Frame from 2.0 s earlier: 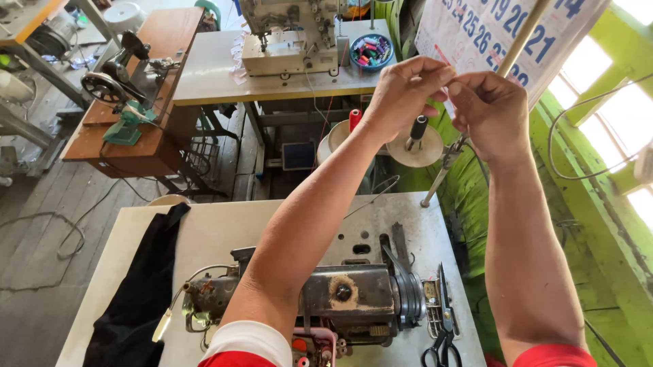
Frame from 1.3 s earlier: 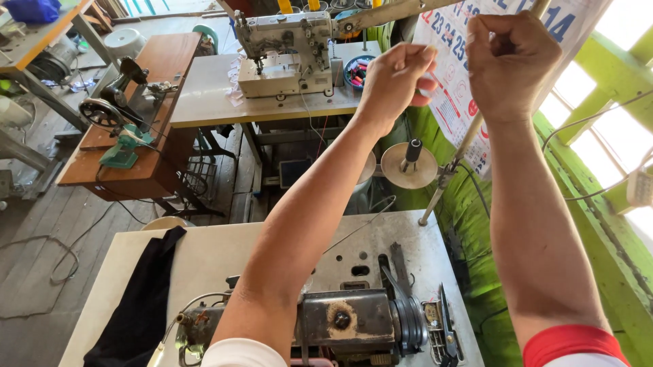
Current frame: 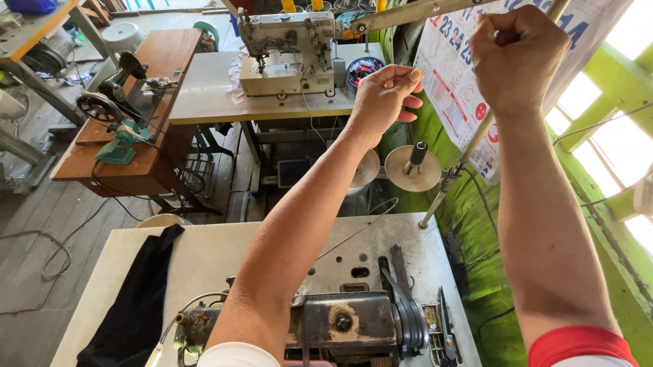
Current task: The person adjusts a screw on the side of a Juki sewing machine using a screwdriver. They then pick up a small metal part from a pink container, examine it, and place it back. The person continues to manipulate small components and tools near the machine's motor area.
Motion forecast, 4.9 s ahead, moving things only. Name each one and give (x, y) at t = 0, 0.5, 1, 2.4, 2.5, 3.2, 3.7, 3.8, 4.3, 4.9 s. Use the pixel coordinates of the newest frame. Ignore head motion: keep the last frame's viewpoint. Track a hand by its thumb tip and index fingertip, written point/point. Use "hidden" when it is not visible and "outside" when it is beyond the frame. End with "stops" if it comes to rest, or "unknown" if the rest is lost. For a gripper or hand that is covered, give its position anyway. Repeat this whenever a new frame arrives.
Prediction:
black sewing thread: (449, 47) (449, 46) (454, 52) (483, 53) (490, 30) (483, 21) (481, 20) (481, 20) (477, 16) (478, 8)
left hand: (419, 74)/(423, 78) (420, 74)/(423, 77) (435, 54)/(431, 27) (470, 38)/(484, 29) (452, 40)/(456, 18) (436, 60)/(443, 48) (435, 61)/(443, 51) (434, 63)/(442, 50) (432, 61)/(442, 49) (455, 15)/(469, 12)
right hand: (491, 25)/(484, 33) (487, 16)/(483, 33) (469, 50)/(459, 58) (496, 47)/(486, 51) (502, 24)/(494, 36) (491, 23)/(482, 23) (489, 22)/(481, 24) (487, 24)/(481, 27) (483, 19)/(478, 26) (485, 2)/(482, 16)

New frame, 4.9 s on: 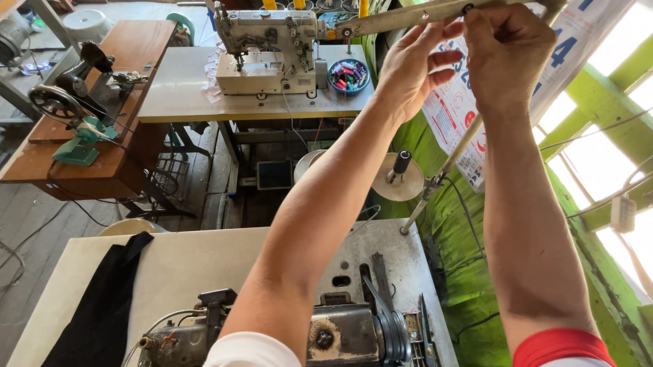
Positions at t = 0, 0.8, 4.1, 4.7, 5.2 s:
black sewing thread: (465, 16) (468, 16) hidden outside outside
left hand: (442, 23)/(455, 20) (457, 17)/(461, 21) outside outside outside

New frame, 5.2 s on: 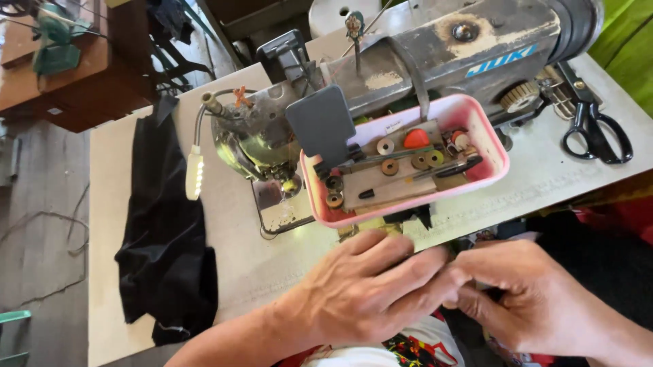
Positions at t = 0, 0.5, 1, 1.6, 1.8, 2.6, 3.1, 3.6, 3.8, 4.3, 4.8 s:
thin metal screwdriver: hidden hidden hidden hidden hidden hidden hidden hidden hidden (440, 164) (471, 142)
clear ballpoint pen with black cap: (418, 177) (418, 177) (418, 177) (418, 177) (418, 177) (444, 186) (411, 193) (396, 195) stops
black sewing thread: (449, 267) hidden hidden (412, 166) (412, 166) (467, 186) (449, 179) hidden hidden hidden hidden
left hand: (454, 291)/(459, 266) (357, 283)/(379, 286) (369, 279)/(356, 270) (372, 279)/(361, 271) (368, 280)/(360, 269) (344, 253)/(397, 264) (370, 266)/(399, 257) (367, 290)/(361, 285) (363, 303)/(366, 307) (382, 332)/(379, 329) (378, 340)/(379, 336)
right hand: (443, 295)/(446, 305) (593, 202)/(597, 230) (406, 155)/(403, 149) (433, 137)/(437, 146) (421, 152)/(420, 142) (481, 190)/(477, 171) (453, 188)/(455, 181) (473, 168)/(463, 170) (476, 172)/(470, 174) (464, 159)/(459, 161) (534, 142)/(532, 133)

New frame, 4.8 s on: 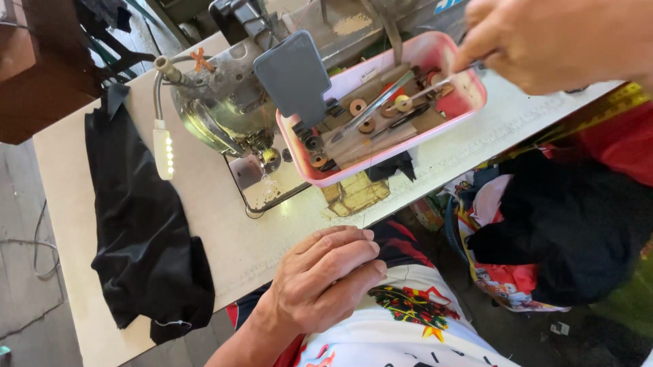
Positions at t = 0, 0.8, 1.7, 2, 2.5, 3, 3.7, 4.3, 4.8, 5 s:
thin metal screwdriver: (441, 84) hidden (602, 163) (560, 149) (509, 125) (506, 130) (520, 126) (512, 126) (559, 144) (547, 162)
metal bobbin with yellow-green face: (403, 103) (403, 103) (403, 103) (403, 103) (403, 103) (391, 114) hidden hidden (464, 205) (435, 185)
black sewing thread: hidden (449, 168) (495, 123) (508, 109) hidden hidden (484, 103) hidden hidden hidden
left hand: (380, 268)/(380, 266) (457, 232)/(455, 230) (408, 177)/(425, 160) (420, 205)/(437, 190) (370, 100)/(380, 116) (384, 111)/(397, 109) (448, 229)/(440, 225) (416, 135)/(417, 134) (469, 208)/(477, 196) (443, 190)/(460, 179)
right hand: (500, 73)/(497, 66) (467, 202)/(433, 202) (547, 177)/(527, 171) (516, 158)/(496, 155) (474, 132)/(464, 132) (474, 138)/(466, 131) (485, 128)/(468, 127) (481, 127)/(463, 127) (515, 145)/(493, 141) (505, 163)/(488, 162)

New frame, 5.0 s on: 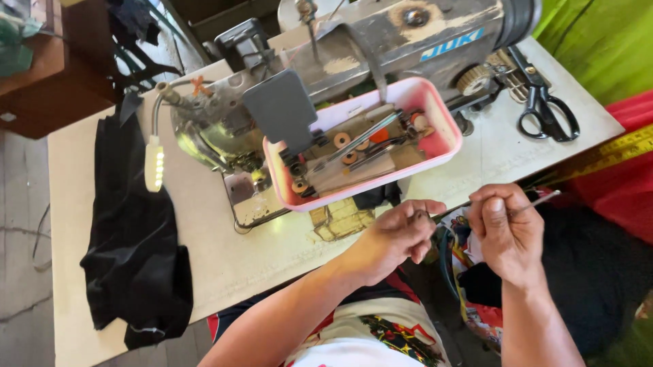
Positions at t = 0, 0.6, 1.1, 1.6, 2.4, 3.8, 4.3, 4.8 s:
thin metal screwdriver: (531, 205) hidden hidden hidden (529, 222) (610, 255) (594, 237) (585, 205)
metal bobbin with yellow-green face: (421, 216) hidden hidden hidden hidden (536, 236) (523, 222) (511, 224)
left hand: (428, 223)/(446, 213) (415, 238)/(440, 239) (252, 199)/(254, 206) outside/(226, 363) (485, 290)/(506, 266) (534, 250)/(553, 230) (518, 238)/(538, 214) (511, 239)/(528, 214)
right hand: (490, 201)/(475, 199) (491, 205)/(483, 203) (454, 199)/(447, 197) (483, 194)/(472, 198) (496, 232)/(483, 218) (574, 266)/(551, 275) (567, 245)/(548, 259) (554, 219)/(548, 221)

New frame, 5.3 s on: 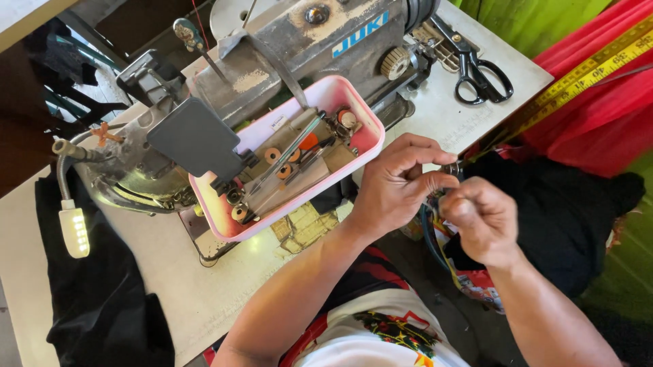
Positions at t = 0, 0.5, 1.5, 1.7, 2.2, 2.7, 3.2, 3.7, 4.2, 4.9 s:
thin metal screwdriver: (458, 178) (462, 170) (459, 188) (477, 171) (464, 141) (489, 160) (490, 161) (492, 161) (493, 162) (479, 153)
metal bobbin with yellow-green face: (451, 170) (451, 166) (430, 169) (437, 171) (433, 166) (426, 160) (437, 185) (438, 175) (426, 166) (430, 135)
left hand: (460, 177)/(453, 154) (457, 176)/(453, 153) (431, 178)/(425, 161) (439, 184)/(434, 162) (435, 175)/(434, 153) (434, 165)/(429, 145) (433, 186)/(439, 180) (440, 177)/(442, 162) (432, 170)/(427, 156) (423, 135)/(436, 128)
right hand: (456, 195)/(450, 202) (452, 180)/(449, 188) (444, 195)/(439, 203) (458, 179)/(454, 187) (445, 142)/(445, 148) (462, 162)/(449, 174) (448, 174)/(440, 174) (448, 170)/(449, 191) (465, 154)/(452, 182) (490, 162)/(473, 163)

